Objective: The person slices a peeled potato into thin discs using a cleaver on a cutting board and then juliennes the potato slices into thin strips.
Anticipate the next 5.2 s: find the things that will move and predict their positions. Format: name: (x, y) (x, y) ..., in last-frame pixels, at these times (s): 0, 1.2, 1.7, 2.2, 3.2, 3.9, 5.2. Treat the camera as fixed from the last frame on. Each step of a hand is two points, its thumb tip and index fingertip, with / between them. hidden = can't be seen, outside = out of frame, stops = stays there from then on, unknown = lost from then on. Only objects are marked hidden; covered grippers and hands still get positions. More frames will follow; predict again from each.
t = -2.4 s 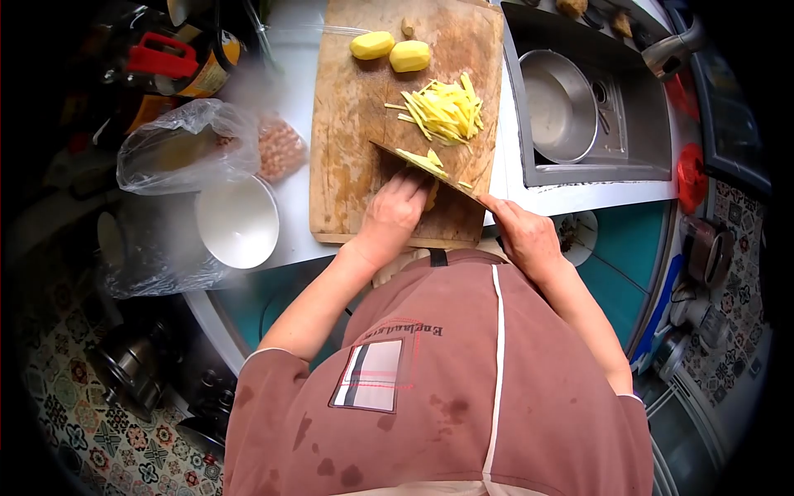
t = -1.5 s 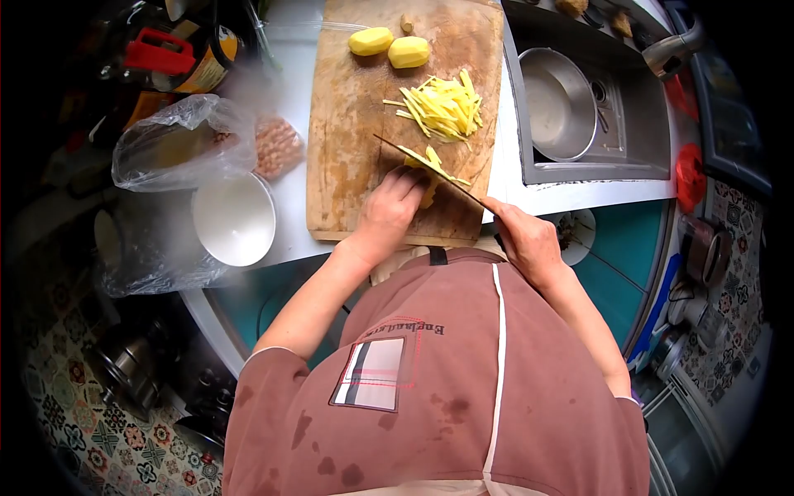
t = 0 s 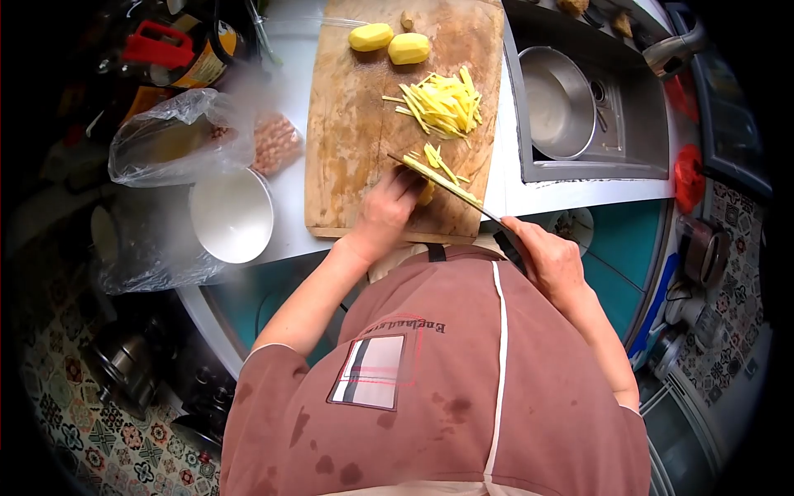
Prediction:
steel cleaver: (449, 187) (432, 171) (431, 183) (423, 178) (420, 178) stops
right hand: (519, 238)/(506, 217) (495, 216)/(481, 194) (503, 229)/(485, 207) (497, 224)/(479, 201) (494, 227)/(474, 202) (491, 222)/(472, 200) (488, 221)/(469, 201)

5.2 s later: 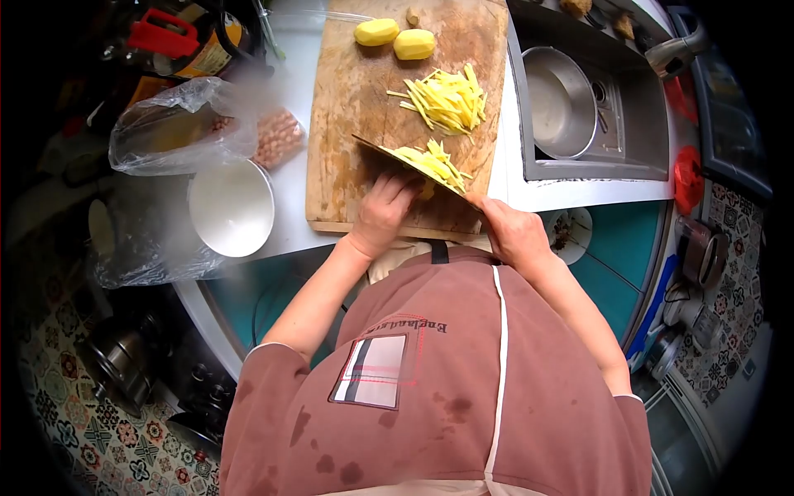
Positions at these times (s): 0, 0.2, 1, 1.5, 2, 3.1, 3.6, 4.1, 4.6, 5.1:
steel cleaver: (419, 171) (418, 172) (418, 168) (419, 167) (419, 169) (439, 188) (441, 187) (437, 186) (434, 185) (430, 186)
left hand: (409, 198)/(418, 184) (410, 205)/(421, 190) (403, 206)/(399, 195) (406, 193)/(406, 190) (411, 202)/(420, 193) (411, 203)/(424, 189) (412, 202)/(425, 189) (410, 203)/(424, 190) stops
right hand: (491, 217)/(472, 197) (486, 217)/(468, 194) (486, 217)/(468, 195) (485, 215)/(469, 194) (487, 218)/(469, 194) (505, 231)/(491, 212) (508, 234)/(494, 214) (507, 232)/(493, 213) (504, 232)/(490, 212) (497, 231)/(483, 212)

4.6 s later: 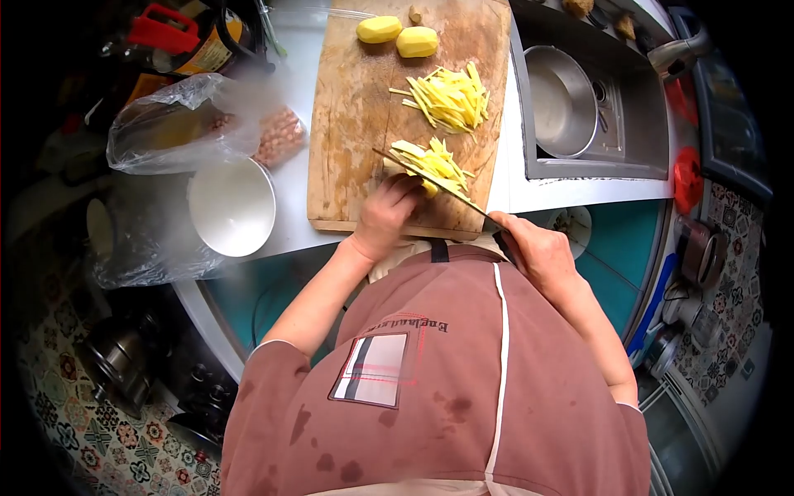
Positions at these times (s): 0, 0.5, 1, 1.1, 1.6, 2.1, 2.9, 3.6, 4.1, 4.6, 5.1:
steel cleaver: (437, 184) (433, 185) (430, 181) (429, 181) (436, 192) (439, 193) (437, 193) (437, 188) (441, 187) (443, 147) (517, 145)
stack of potato slices: (424, 181) (422, 180) (427, 169) (428, 170) (428, 166) (431, 165) (432, 164) (438, 163) (442, 160) (443, 130) (499, 130)
left hand: (410, 202)/(423, 191) (411, 202)/(422, 191) (411, 208)/(422, 196) (411, 208)/(423, 195) (410, 207)/(425, 193) (412, 206)/(426, 193) (409, 207)/(420, 194) (412, 206)/(423, 195) (414, 207)/(421, 197) (370, 147)/(370, 137) (488, 159)/(506, 136)
right hand: (507, 231)/(494, 211) (500, 230)/(487, 211) (493, 224)/(479, 206) (494, 226)/(479, 206) (501, 235)/(486, 212) (504, 237)/(491, 218) (497, 239)/(488, 220) (491, 237)/(487, 217) (494, 239)/(491, 218) (509, 183)/(501, 167) (554, 170)/(541, 157)

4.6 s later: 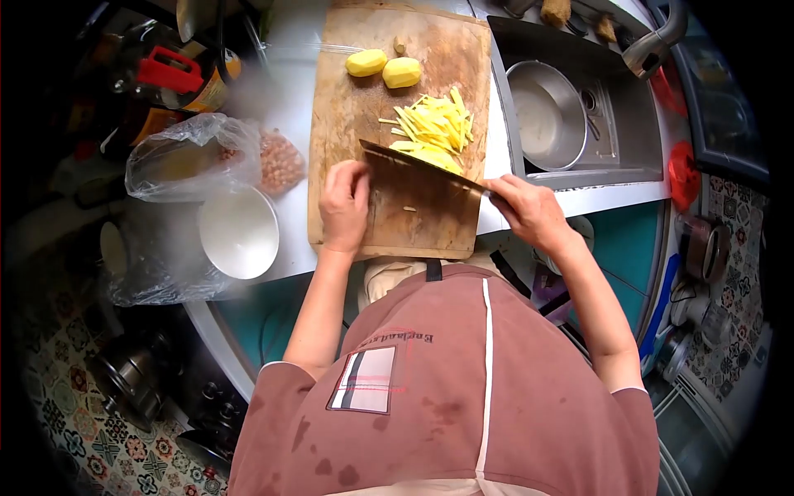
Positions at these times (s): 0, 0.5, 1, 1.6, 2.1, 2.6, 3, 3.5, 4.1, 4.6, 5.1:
steel cleaver: (429, 171) (495, 163) (505, 185) (446, 227) (459, 214) (442, 190) (458, 173) (448, 173) (437, 175) (432, 201) (404, 199)
stack of potato slices: (428, 155) (476, 151) (448, 125) hidden hidden hidden hidden hidden hidden hidden hidden
peeled potato: (402, 72) (402, 72) (402, 72) (402, 72) (402, 72) (385, 116) (368, 168) hidden hidden hidden hidden
left hand: (363, 175)/(362, 166) (467, 180)/(482, 156) (467, 145)/(479, 135) (418, 69)/(419, 62) (471, 142)/(468, 136) (413, 75)/(428, 58) (379, 182)/(379, 148) (412, 228)/(415, 212) (411, 219)/(408, 203) stops
right hand: (493, 200)/(485, 186) (533, 183)/(519, 172) (569, 213)/(563, 205) (528, 254)/(515, 242) (535, 239)/(522, 230) (511, 227)/(505, 214) (509, 221)/(508, 208) (494, 231)/(483, 214) (497, 228)/(486, 207) (499, 258)/(489, 224) (475, 240)/(455, 210)

